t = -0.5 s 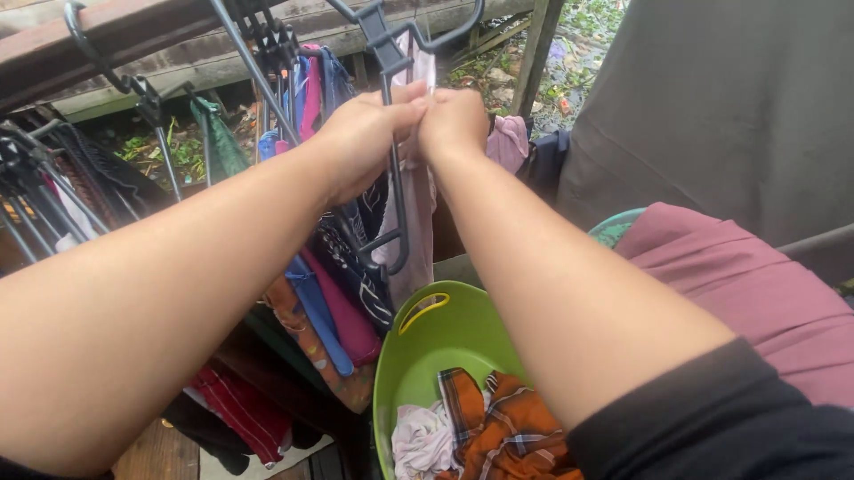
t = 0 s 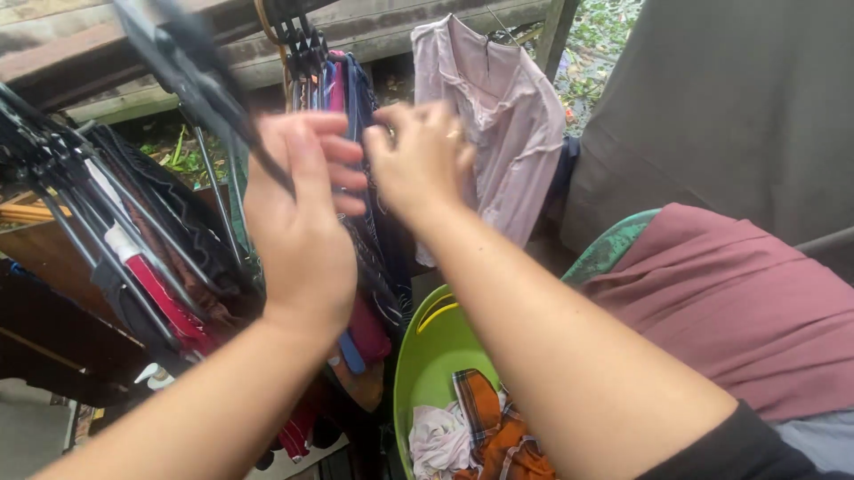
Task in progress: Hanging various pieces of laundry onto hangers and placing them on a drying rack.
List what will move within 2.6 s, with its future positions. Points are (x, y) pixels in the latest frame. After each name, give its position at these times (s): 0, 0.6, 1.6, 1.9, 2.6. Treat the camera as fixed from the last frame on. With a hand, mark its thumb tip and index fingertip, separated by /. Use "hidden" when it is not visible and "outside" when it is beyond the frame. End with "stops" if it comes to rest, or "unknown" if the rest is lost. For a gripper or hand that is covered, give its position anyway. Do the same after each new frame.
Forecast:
dark gray plastic hanger: (213, 93) (331, 137) (172, 132) (263, 146) (361, 87)
navy shirt on hanger: (380, 233) (367, 207) (412, 165) stops
magenta garment on hanger: (366, 327) (366, 327) (366, 327) (341, 282) (389, 254)
left hand: (304, 129)/(340, 125) (346, 183)/(360, 166) (241, 174)/(265, 164) (281, 192)/(304, 172) (389, 138)/(411, 147)
right hand: (383, 134)/(396, 113) (367, 146)/(396, 140) (339, 147)/(352, 117) (310, 171)/(329, 171) (392, 126)/(408, 136)

